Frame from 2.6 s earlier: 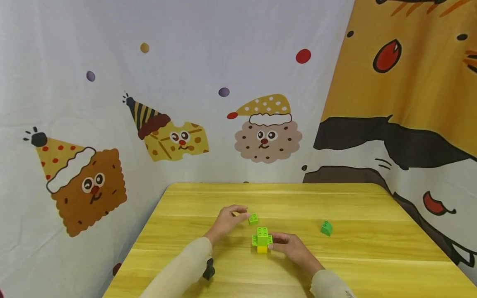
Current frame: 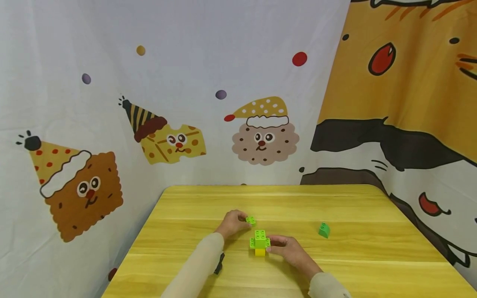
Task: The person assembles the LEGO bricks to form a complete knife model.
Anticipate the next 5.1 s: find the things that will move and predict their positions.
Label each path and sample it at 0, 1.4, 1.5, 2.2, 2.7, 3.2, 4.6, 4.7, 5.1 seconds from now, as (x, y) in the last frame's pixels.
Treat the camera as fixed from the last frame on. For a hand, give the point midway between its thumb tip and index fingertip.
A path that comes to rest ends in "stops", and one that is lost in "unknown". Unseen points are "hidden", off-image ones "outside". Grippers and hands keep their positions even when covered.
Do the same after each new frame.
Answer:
small lime green square brick: (251, 221) (251, 215) (251, 215) (254, 218) (256, 224) (258, 227) (260, 231) stops
left hand: (251, 223) (251, 217) (252, 217) (254, 219) (257, 225) (258, 229) (261, 233) stops

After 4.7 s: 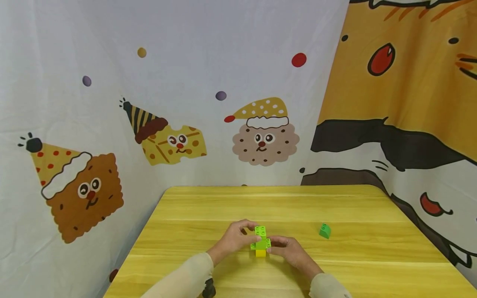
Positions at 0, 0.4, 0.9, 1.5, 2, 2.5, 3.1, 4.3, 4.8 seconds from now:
left hand: (262, 233) (262, 234) (263, 236) (263, 236) (264, 236) (257, 235) (253, 244) unknown
right hand: (268, 246) (267, 245) (267, 245) (267, 245) (267, 245) (268, 246) (267, 246) (289, 229) (326, 219)

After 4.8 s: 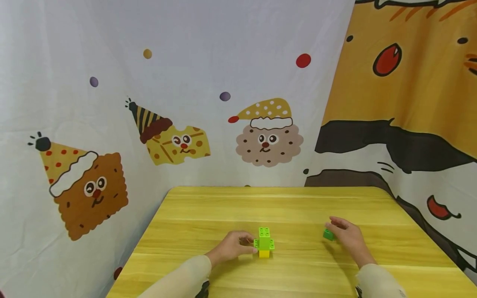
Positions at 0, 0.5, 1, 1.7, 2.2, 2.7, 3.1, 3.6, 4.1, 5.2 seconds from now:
dark green sloped brick: (329, 233) (328, 232) (328, 231) (309, 225) (292, 219) (277, 218) (267, 223) (264, 227) stops
right hand: (330, 221) (333, 229) (332, 232) (312, 226) (293, 220) (278, 220) (269, 225) (265, 229) stops

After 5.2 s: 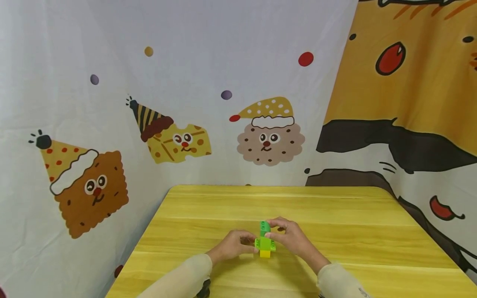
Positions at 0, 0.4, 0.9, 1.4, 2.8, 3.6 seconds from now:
small lime green square brick: (265, 235) (265, 235) (265, 235) (265, 234) (263, 222) (264, 221)
dark green sloped brick: (265, 228) (265, 228) (265, 227) (265, 225) (263, 213) (264, 213)
left hand: (260, 247) (260, 247) (260, 246) (259, 238) (261, 229) (262, 229)

